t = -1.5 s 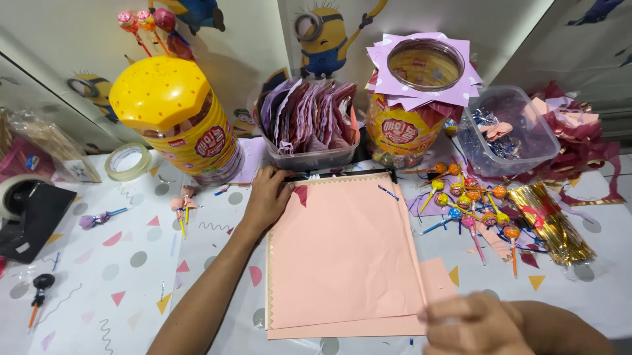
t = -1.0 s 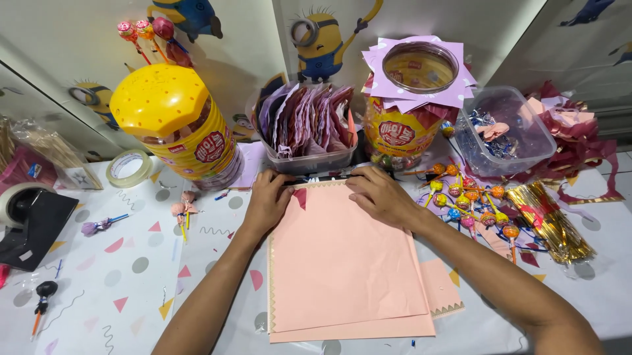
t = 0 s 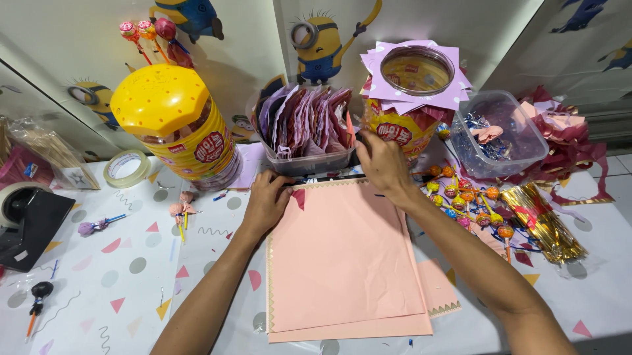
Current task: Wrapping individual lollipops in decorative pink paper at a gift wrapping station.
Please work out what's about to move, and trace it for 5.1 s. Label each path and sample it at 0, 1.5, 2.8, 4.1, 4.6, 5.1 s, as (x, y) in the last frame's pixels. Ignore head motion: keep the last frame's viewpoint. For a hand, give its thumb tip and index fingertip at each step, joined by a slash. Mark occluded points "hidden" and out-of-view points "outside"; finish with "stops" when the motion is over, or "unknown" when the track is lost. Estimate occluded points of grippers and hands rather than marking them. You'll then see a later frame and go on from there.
orange lollipop: hidden hidden (350, 203) (330, 195) stops
left hand: (290, 190)/(293, 182) (329, 197)/(324, 190) (319, 204)/(305, 166) (321, 195)/(315, 175) (322, 196)/(318, 188) (322, 192)/(325, 189)
right hand: (353, 145)/(354, 136) (338, 197)/(344, 198) (343, 181)/(342, 179) (337, 198)/(334, 194) (345, 199)/(336, 195) (339, 197)/(334, 197)

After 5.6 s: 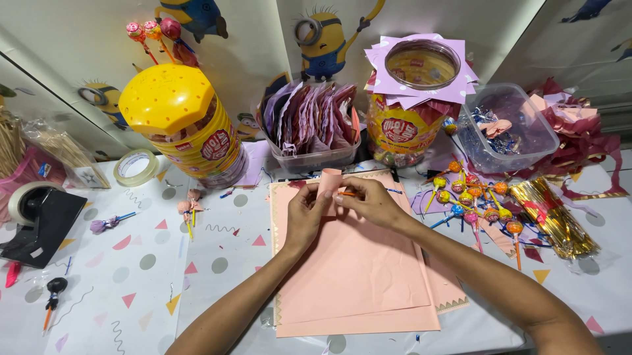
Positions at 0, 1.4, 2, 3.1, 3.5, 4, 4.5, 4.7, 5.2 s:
small pink paper square: (329, 187) (336, 194) (336, 197) (328, 193) (338, 197) (346, 187) (341, 188) (340, 189) (346, 186)
orange lollipop: (334, 193) (334, 196) (336, 198) (328, 193) (338, 197) (345, 188) (341, 189) (340, 190) (346, 187)
left hand: (331, 191)/(329, 186) (338, 201)/(336, 185) (357, 212)/(350, 198) (346, 186)/(327, 196) (335, 203)/(340, 154) (349, 195)/(348, 190) (343, 190)/(342, 181) (342, 194)/(342, 183) (348, 194)/(348, 188)
right hand: (335, 201)/(331, 190) (342, 193)/(344, 198) (337, 193)/(343, 201) (356, 180)/(347, 175) (335, 203)/(338, 190) (348, 186)/(350, 178) (345, 190)/(342, 180) (344, 193)/(341, 186) (349, 186)/(350, 182)

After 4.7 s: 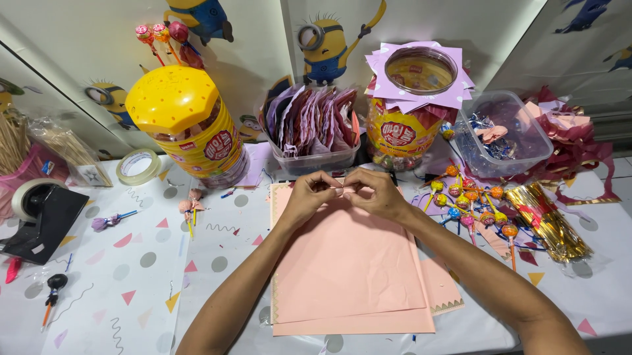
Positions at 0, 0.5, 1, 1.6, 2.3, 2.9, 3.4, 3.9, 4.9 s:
crumpled pink paper scrap: (492, 133) (492, 133) (492, 133) (492, 133) (492, 133) (492, 133) (494, 122) (496, 113) (525, 109)
left hand: (341, 194)/(341, 183) (348, 194)/(348, 188) (347, 193)/(345, 187) (348, 196)/(345, 189) (344, 191)/(346, 190) (344, 193)/(343, 192) (338, 186)/(331, 195) stops
right hand: (344, 193)/(341, 186) (348, 186)/(350, 183) (348, 187)/(345, 180) (347, 189)/(345, 180) (348, 180)/(348, 185) (346, 177)/(353, 189) (466, 132)/(468, 157) (497, 118)/(500, 117) (485, 128)/(488, 130)

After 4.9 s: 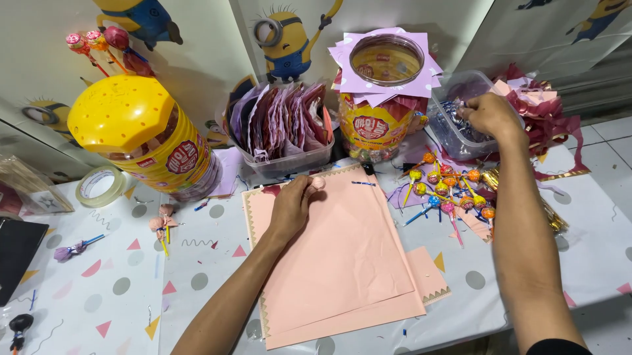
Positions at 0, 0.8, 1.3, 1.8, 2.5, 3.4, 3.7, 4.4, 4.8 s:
small pink paper square: (318, 182) (301, 171) (318, 182) (322, 187) (317, 173) (318, 168) (320, 167) (313, 179) (313, 180)
orange lollipop: (317, 183) (300, 172) (318, 183) (322, 188) (318, 175) (318, 171) (320, 170) (314, 184) (314, 183)
blue twist tie: hidden (353, 158) (330, 173) (312, 184) hidden (317, 177) (319, 177) (320, 187) (327, 188)
left hand: (312, 186)/(310, 193) (298, 173)/(309, 170) (314, 188)/(309, 165) (318, 193)/(318, 177) (309, 182)/(313, 176) (316, 180)/(315, 171) (320, 182)/(317, 169) stops
right hand: (459, 112)/(462, 114) (350, 176)/(343, 151) (323, 182)/(313, 169) (319, 183)/(321, 171) (316, 184)/(311, 188) (321, 179)/(323, 187) (324, 178)/(326, 185) (317, 186)/(323, 194) (324, 181)/(323, 192)

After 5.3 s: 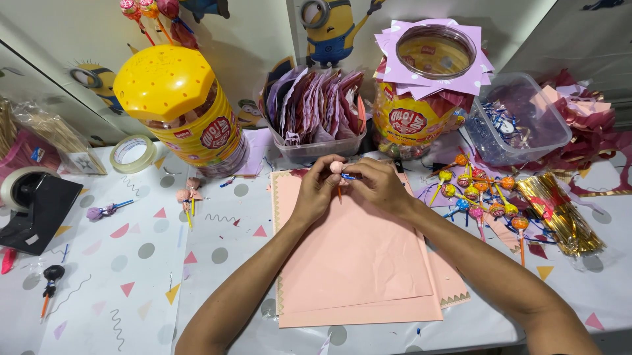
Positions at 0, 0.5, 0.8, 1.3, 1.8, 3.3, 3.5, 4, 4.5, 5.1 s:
small pink paper square: (337, 168) (339, 169) (337, 168) (339, 167) (342, 170) (338, 171) (336, 175) (327, 168) (231, 184) (141, 198)
orange lollipop: (337, 173) (338, 174) (337, 173) (339, 173) (342, 176) (338, 173) (336, 177) (328, 171) (231, 186) (141, 200)
blue twist tie: (348, 177) (350, 178) (345, 176) (345, 177) (347, 181) (358, 169) (354, 179) (337, 177) hidden hidden
left hand: (340, 173)/(342, 157) (339, 173)/(345, 157) (339, 171)/(345, 156) (340, 172)/(343, 148) (344, 182)/(339, 154) (345, 175)/(339, 158) (349, 176)/(343, 158) (335, 168)/(331, 152) (212, 191)/(216, 172) (173, 201)/(156, 193)
right hand: (347, 178)/(341, 170) (344, 177)/(344, 175) (347, 169)/(346, 181) (347, 174)/(345, 174) (349, 173)/(350, 177) (345, 174)/(343, 173) (349, 179)/(348, 177) (340, 186)/(334, 188) (329, 204)/(325, 203) (330, 209)/(324, 203)

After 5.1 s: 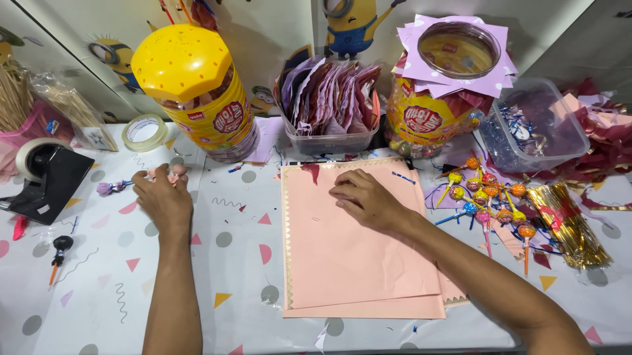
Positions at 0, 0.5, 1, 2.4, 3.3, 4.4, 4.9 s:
small pink paper square: hidden hidden hidden (345, 165) (337, 171) stops
black paper piece: hidden hidden hidden hidden (371, 127) (351, 124) (350, 129)
large pink paper sheets: (359, 237) (353, 240) (347, 239) stops
left hand: (182, 180)/(166, 171) (316, 205)/(311, 178) (346, 187)/(349, 182) (332, 167)/(339, 164) (320, 168)/(326, 162) (322, 171)/(323, 172) (324, 169)/(324, 171)
right hand: (338, 200)/(332, 194) (344, 193)/(336, 177) (358, 185)/(353, 180) (350, 180)/(352, 175) (361, 160)/(359, 146) (341, 112)/(345, 111) (368, 139)/(367, 117)

